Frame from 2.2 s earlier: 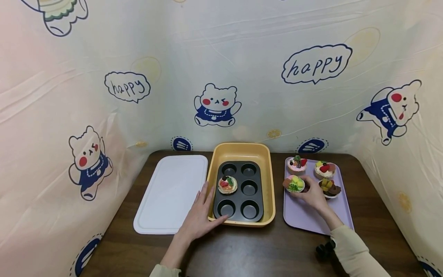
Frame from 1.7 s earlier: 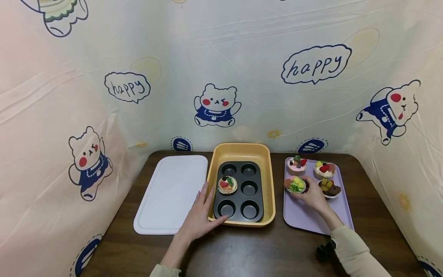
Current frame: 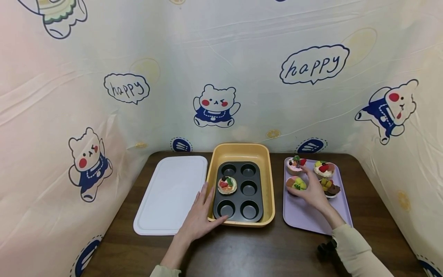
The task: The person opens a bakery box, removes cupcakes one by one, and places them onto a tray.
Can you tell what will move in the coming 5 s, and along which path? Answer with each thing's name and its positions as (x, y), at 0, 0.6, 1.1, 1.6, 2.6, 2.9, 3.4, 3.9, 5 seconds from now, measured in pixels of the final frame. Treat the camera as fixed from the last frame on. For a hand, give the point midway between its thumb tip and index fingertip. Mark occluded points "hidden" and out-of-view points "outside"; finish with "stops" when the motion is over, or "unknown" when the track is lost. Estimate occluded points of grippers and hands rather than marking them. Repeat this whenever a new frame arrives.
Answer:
cream cupcake with red fruit, dark berry and green leaf: (226, 185) (226, 185) (226, 185) (226, 185) (226, 185) (226, 185) (226, 185) (227, 185) (231, 175)
right hand: (289, 177) (280, 177) (267, 177) (253, 179) (226, 183) (223, 182) (221, 184) (221, 187) (226, 176)

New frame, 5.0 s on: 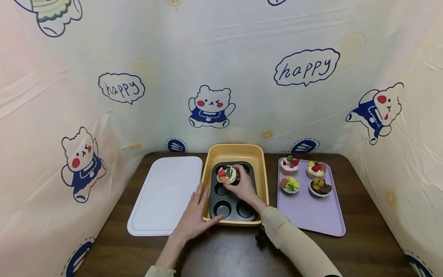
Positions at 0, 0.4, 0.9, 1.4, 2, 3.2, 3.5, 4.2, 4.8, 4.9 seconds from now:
cream cupcake with red fruit, dark berry and green leaf: (226, 175) (227, 175) (228, 174) (230, 172) (241, 175) (263, 176) (271, 177) (295, 186) (314, 198) (316, 199)
right hand: (221, 176) (222, 176) (222, 175) (225, 174) (236, 176) (259, 176) (266, 177) (292, 187) (310, 200) (311, 202)

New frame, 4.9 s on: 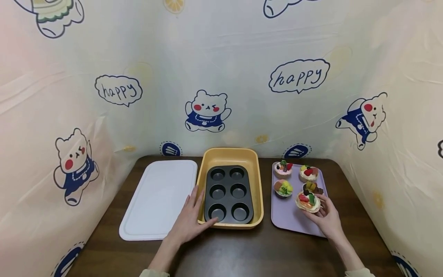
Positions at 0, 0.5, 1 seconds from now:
cream cupcake with red fruit, dark berry and green leaf: (308, 202) (307, 209) (307, 212)
right hand: (304, 204) (303, 211) (303, 215)

